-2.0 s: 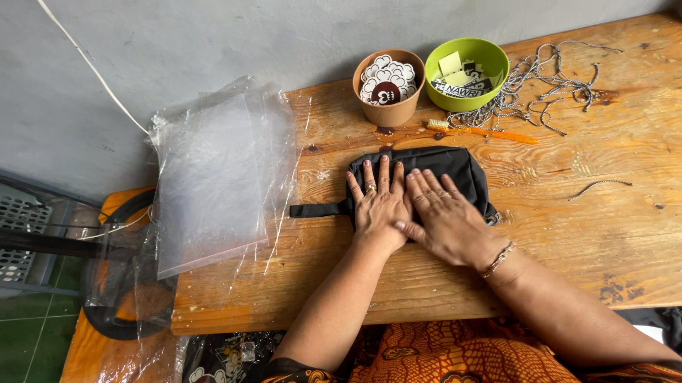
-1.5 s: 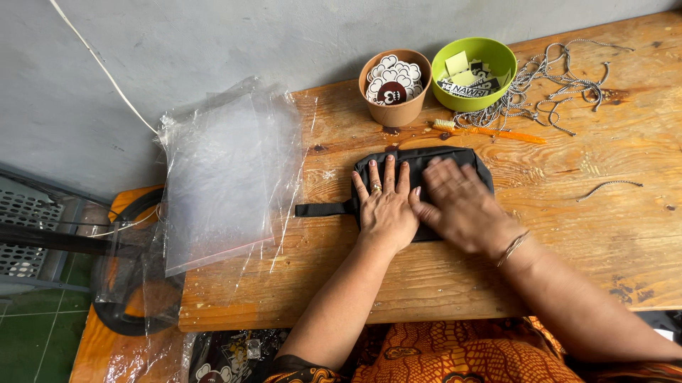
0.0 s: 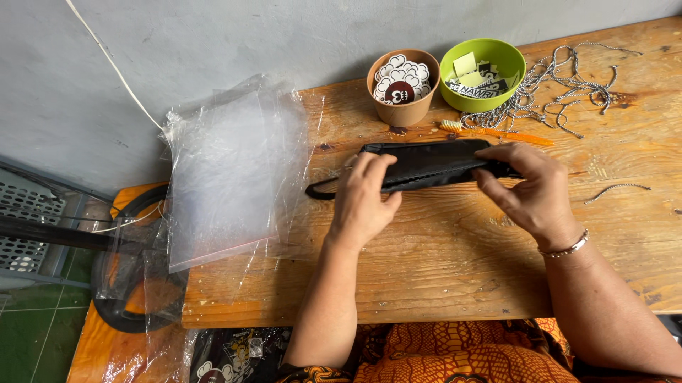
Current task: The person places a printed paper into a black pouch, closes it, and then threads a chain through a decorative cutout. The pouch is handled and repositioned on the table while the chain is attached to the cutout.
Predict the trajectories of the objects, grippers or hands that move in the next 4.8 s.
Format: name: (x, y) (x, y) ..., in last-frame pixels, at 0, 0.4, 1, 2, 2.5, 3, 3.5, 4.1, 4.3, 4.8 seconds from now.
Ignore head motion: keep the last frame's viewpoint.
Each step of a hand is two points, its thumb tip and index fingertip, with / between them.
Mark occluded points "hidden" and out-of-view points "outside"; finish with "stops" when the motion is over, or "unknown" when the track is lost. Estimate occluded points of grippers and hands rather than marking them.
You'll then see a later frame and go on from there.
black pouch with white Shanks print: (428, 166) (433, 201) (434, 199) (446, 197) (453, 213) (466, 214) (465, 214) (473, 218) (473, 215) (460, 224)
left hand: (402, 190)/(394, 158) (391, 164)/(383, 156) (397, 167)/(383, 162) (394, 163)/(394, 155) (402, 159)/(407, 151) (410, 198)/(409, 189) (404, 185)/(411, 176) (414, 191)/(409, 169) (412, 179)/(416, 174) (424, 205)/(423, 189)
right hand: (477, 173)/(478, 157) (486, 162)/(492, 147) (470, 174)/(472, 141) (398, 213)/(416, 170) (412, 176)/(409, 149) (435, 161)/(435, 161) (441, 157)/(441, 163) (433, 172)/(433, 163) (433, 169)/(435, 160) (409, 189)/(416, 162)

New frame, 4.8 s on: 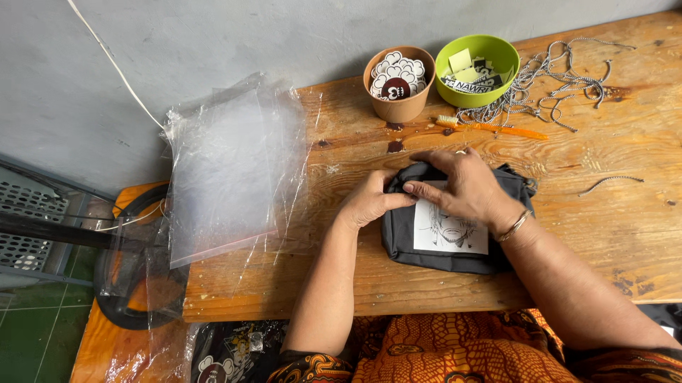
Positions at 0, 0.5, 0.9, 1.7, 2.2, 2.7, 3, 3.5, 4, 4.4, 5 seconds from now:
black pouch with white Shanks print: (455, 218) (451, 230) (446, 225) (430, 197) (434, 193) (430, 185) (430, 188) (422, 196) (421, 196) (417, 195) (415, 194)
left hand: (419, 200)/(419, 185) (423, 200)/(426, 190) (417, 193)/(417, 184) (385, 161)/(371, 168) (389, 166)/(357, 143) (416, 177)/(404, 158) (412, 186)/(401, 159) (408, 197)/(394, 168) (430, 201)/(422, 159) (421, 183)/(393, 150) (394, 167)/(378, 147)
right hand: (405, 184)/(412, 158) (424, 210)/(422, 196) (434, 204)/(443, 199) (411, 182)/(426, 146) (393, 217)/(412, 173) (415, 206)/(420, 164) (426, 195)/(456, 157) (462, 177)/(469, 141) (432, 192)/(447, 155) (431, 195)/(450, 154) (429, 197)/(450, 155)

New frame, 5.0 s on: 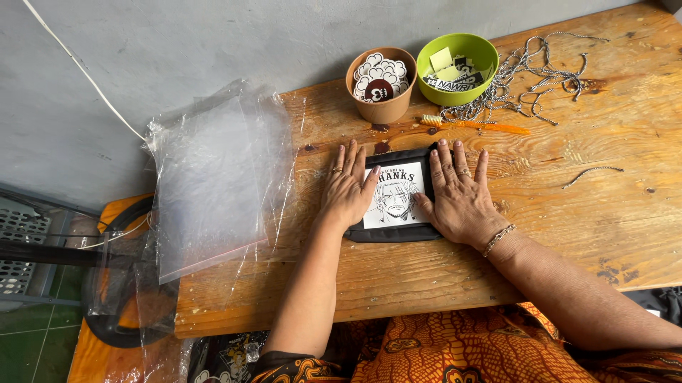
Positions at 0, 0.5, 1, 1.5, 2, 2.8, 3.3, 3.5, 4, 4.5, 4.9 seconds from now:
left hand: (380, 169)/(363, 149) (395, 183)/(374, 149) (396, 187)/(375, 152) (406, 185)/(378, 149) (434, 157)/(430, 140) (427, 153)/(428, 140) (425, 140)/(426, 139) (425, 146)/(426, 141) (423, 150)/(418, 133) (426, 148)/(420, 149) (430, 149)/(427, 147)
right hand: (416, 197)/(434, 154) (418, 198)/(434, 153) (392, 213)/(408, 168) (437, 175)/(462, 136) (437, 171)/(455, 139) (435, 159)/(445, 138) (428, 166)/(431, 145) stops

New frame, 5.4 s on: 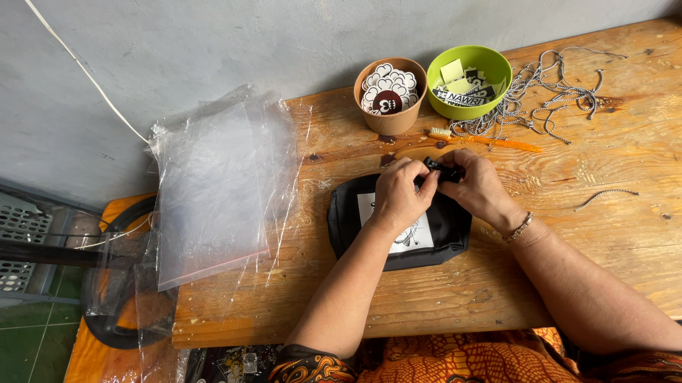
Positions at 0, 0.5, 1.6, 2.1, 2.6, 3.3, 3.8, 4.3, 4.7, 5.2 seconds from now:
skull-and-crossbones cutout tag: (387, 102) (387, 102) (387, 102) (387, 102) (387, 102) (387, 102) (386, 101) (390, 89) (422, 88) (440, 191)
left hand: (437, 174)/(427, 177) (428, 170)/(424, 175) (421, 164)/(416, 169) (423, 165)/(420, 173) (423, 163)/(417, 167) (426, 164)/(429, 160) (425, 163)/(428, 158) (425, 166)/(427, 160) (427, 167)/(431, 161) (397, 151)/(432, 159)
right hand: (438, 185)/(437, 164) (435, 184)/(434, 163) (429, 183)/(425, 165) (430, 182)/(428, 165) (430, 183)/(430, 160) (433, 130)/(430, 119) (387, 104)/(400, 81) (402, 86)/(409, 78) (436, 93)/(441, 88) (447, 202)/(459, 168)

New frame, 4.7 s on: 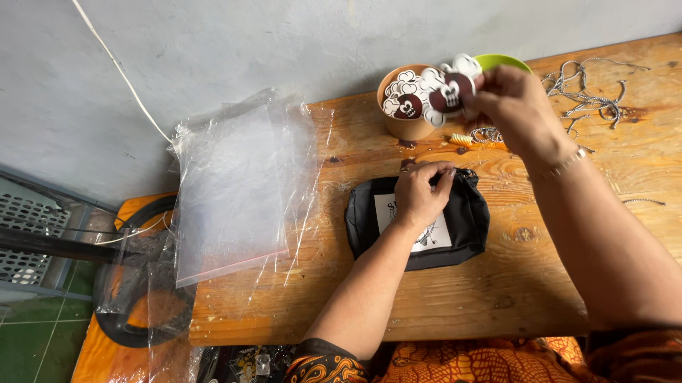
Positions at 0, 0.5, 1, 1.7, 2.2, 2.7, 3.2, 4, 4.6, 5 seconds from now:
skull-and-crossbones cutout tag: (451, 93) (463, 196) (457, 195) (460, 199) (459, 199) (459, 200) (461, 201) stops
black-and-white chain-like cord: hidden hidden hidden (504, 132) (502, 131) (504, 142) (478, 166) (479, 156) stops
left hand: (450, 172)/(454, 166) (422, 154)/(455, 164) (455, 176)/(453, 176) (457, 178)/(452, 180) (458, 178)/(452, 180) (458, 179)/(455, 179) (458, 180)/(455, 181) (457, 175)/(460, 177) (457, 178)/(460, 177) (466, 186)/(464, 178)
right hand: (464, 98)/(470, 93) (470, 207)/(483, 173) (459, 208)/(474, 177) (505, 135)/(512, 139) (520, 124)/(522, 128) (540, 139)/(534, 124) (487, 173)/(475, 160) (466, 180)/(469, 178) stops

